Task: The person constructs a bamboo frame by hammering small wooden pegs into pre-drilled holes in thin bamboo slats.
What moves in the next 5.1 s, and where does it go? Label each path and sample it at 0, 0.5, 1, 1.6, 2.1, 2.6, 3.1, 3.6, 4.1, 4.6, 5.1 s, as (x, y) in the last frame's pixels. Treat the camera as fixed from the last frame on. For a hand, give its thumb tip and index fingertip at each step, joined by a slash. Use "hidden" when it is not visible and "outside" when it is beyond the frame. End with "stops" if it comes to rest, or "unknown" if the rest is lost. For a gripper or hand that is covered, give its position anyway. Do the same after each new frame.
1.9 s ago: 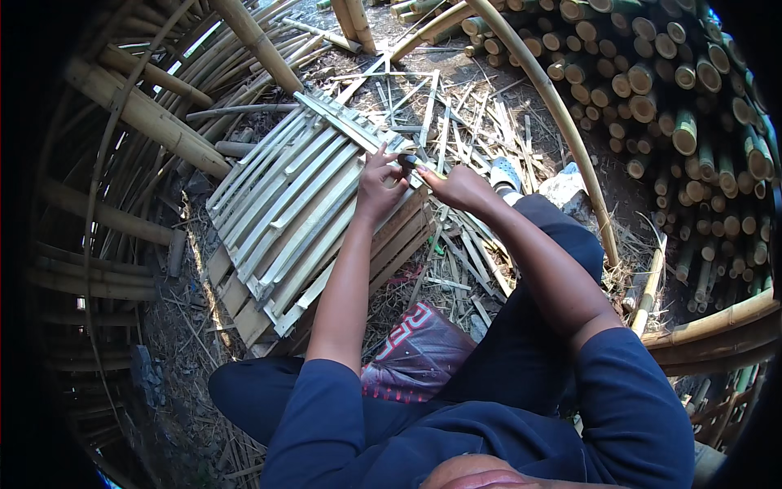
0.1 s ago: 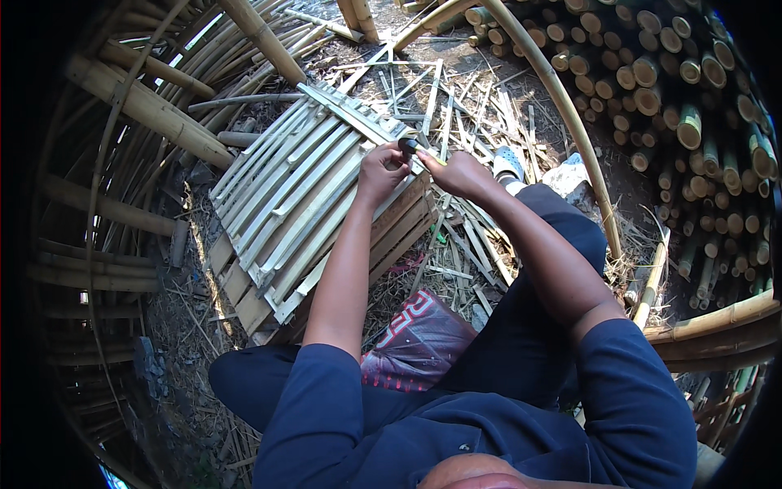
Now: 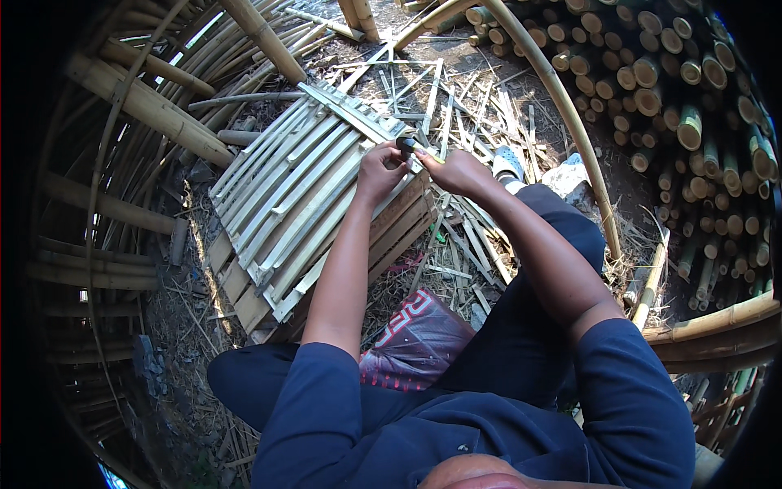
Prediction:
claw hammer with yellow handle: (422, 152) (407, 139) (421, 138) (411, 137) (420, 138) (426, 150) (427, 152) (423, 157) (428, 151) (426, 155) (427, 158)
left hand: (411, 163)/(405, 161) (408, 162)/(403, 162) (406, 162)/(400, 160) (412, 164)/(405, 163) (416, 161)/(405, 165) (418, 165)/(404, 167) (414, 165)/(397, 171) (417, 169)/(405, 172) stops
right hand: (417, 155)/(450, 178) (403, 140)/(438, 155) (418, 137)/(446, 147) (410, 139)/(443, 151) (417, 142)/(454, 171) (423, 153)/(463, 183) (423, 154)/(465, 187) (418, 160)/(460, 194) (426, 158)/(464, 194) (426, 160)/(457, 199) (427, 163)/(463, 203)

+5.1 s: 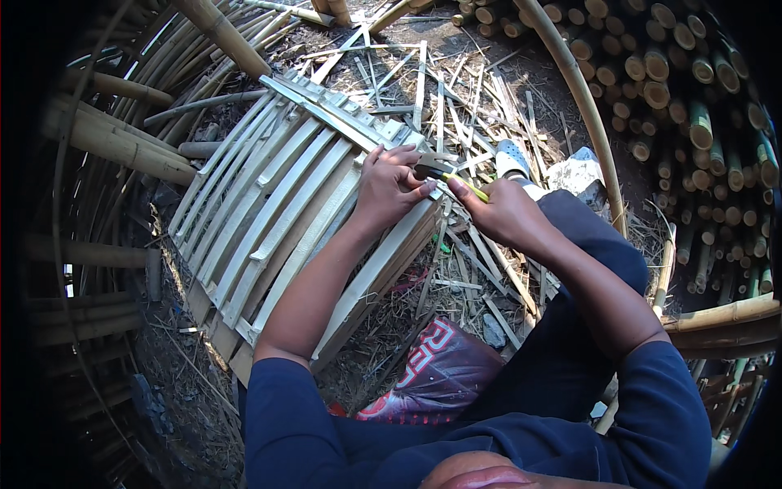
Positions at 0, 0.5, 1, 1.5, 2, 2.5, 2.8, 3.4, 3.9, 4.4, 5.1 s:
claw hammer with yellow handle: (448, 176) (454, 171) (452, 183) (460, 187) (470, 194) (462, 195) (465, 196) (459, 197) (464, 199) (462, 179) (458, 190)
right hand: (451, 185)/(494, 231) (454, 183)/(498, 228) (452, 192)/(489, 233) (455, 195)/(482, 231) (456, 198)/(478, 230) (455, 201)/(478, 231) (455, 201)/(475, 231) (453, 201)/(476, 237) (453, 204)/(475, 235) (459, 188)/(480, 231) (453, 196)/(481, 236)

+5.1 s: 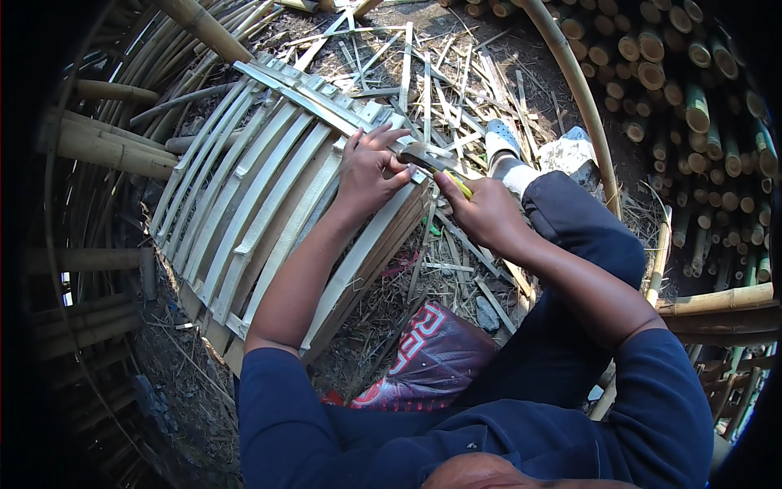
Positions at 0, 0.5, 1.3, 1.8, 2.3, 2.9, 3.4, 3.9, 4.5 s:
claw hammer with yellow handle: (442, 172) (439, 170) (444, 172) (440, 171) (446, 172) (444, 171) (438, 169) (444, 171) (447, 149)
right hand: (437, 179)/(468, 219) (436, 181)/(468, 216) (437, 179)/(464, 215) (436, 181)/(469, 219) (436, 180)/(465, 218) (436, 181)/(468, 220) (437, 176)/(468, 215) (436, 178)/(468, 217) (446, 156)/(476, 203)

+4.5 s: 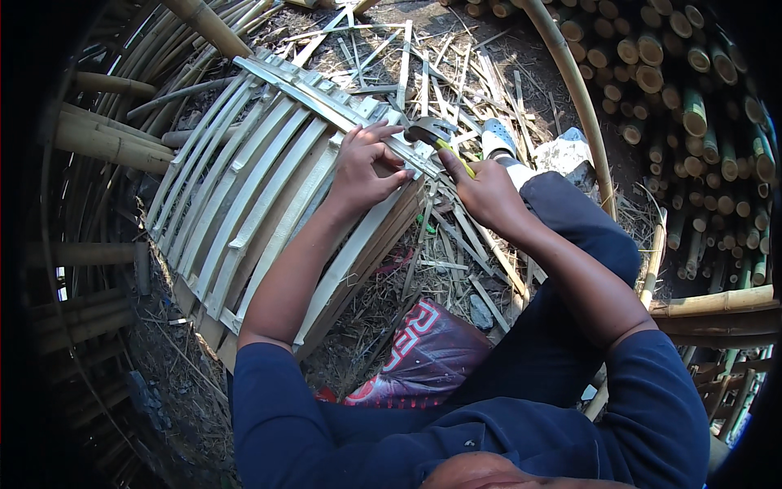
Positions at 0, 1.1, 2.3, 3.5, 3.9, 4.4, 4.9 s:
claw hammer with yellow handle: (445, 147) (439, 169) (439, 165) (437, 168) (436, 168) (443, 167) (446, 167)
left hand: (407, 173)/(394, 165) (387, 159)/(402, 133) (387, 156)/(401, 135) (386, 157)/(402, 135) (386, 156)/(401, 135) (385, 155)/(402, 139) (385, 153)/(397, 146)
right hand: (443, 154)/(473, 201) (435, 179)/(468, 214) stops

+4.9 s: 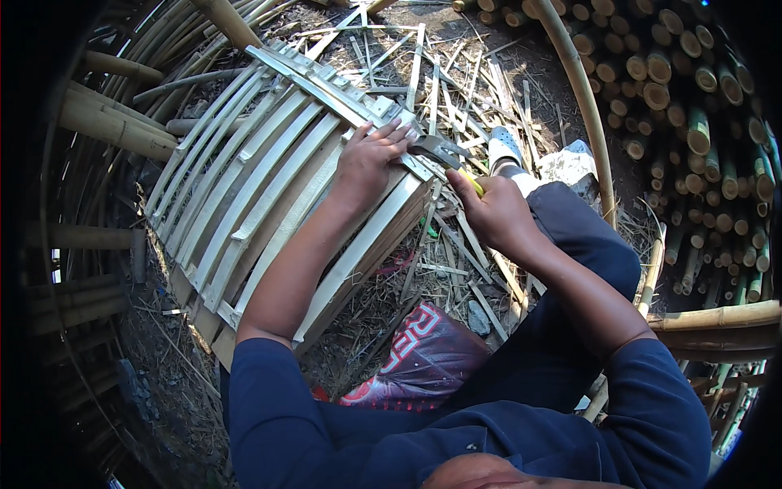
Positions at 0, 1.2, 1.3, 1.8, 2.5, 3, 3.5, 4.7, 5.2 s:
claw hammer with yellow handle: (457, 170) (452, 139) (448, 146) (446, 144) (443, 146) (444, 160) (444, 153) stops
left hand: (395, 153)/(407, 146) (411, 168)/(408, 157) (412, 169)/(408, 158) (413, 169)/(410, 161) (400, 147)/(406, 127) (398, 147)/(403, 123) stops
right hand: (447, 176)/(481, 214) (433, 159)/(463, 187) (425, 181)/(453, 192) (425, 183)/(451, 191) (422, 183)/(455, 192) (445, 167)/(486, 215) (444, 163)/(492, 209) (444, 160)/(486, 209) (444, 156)/(490, 204)

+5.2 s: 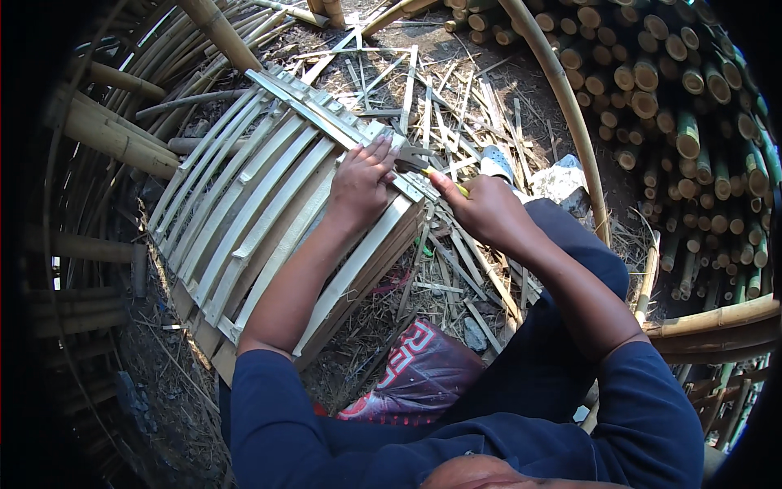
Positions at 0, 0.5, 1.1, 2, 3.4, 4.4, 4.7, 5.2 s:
claw hammer with yellow handle: (433, 172) (431, 180) (431, 159) (434, 170) (447, 160) (438, 164) (438, 165) (422, 161)
left hand: (386, 173)/(396, 151) (387, 173)/(397, 149) (385, 174)/(396, 152) (387, 172)/(396, 149) (396, 179)/(407, 162) (408, 193)/(411, 186) (407, 194)/(408, 186) (386, 172)/(394, 162)
right hand: (433, 180)/(478, 224) (432, 184)/(475, 228) (433, 168)/(471, 221) (432, 182)/(475, 227) (432, 177)/(463, 210) (423, 200)/(437, 203) (422, 201)/(437, 204) (409, 192)/(427, 197)

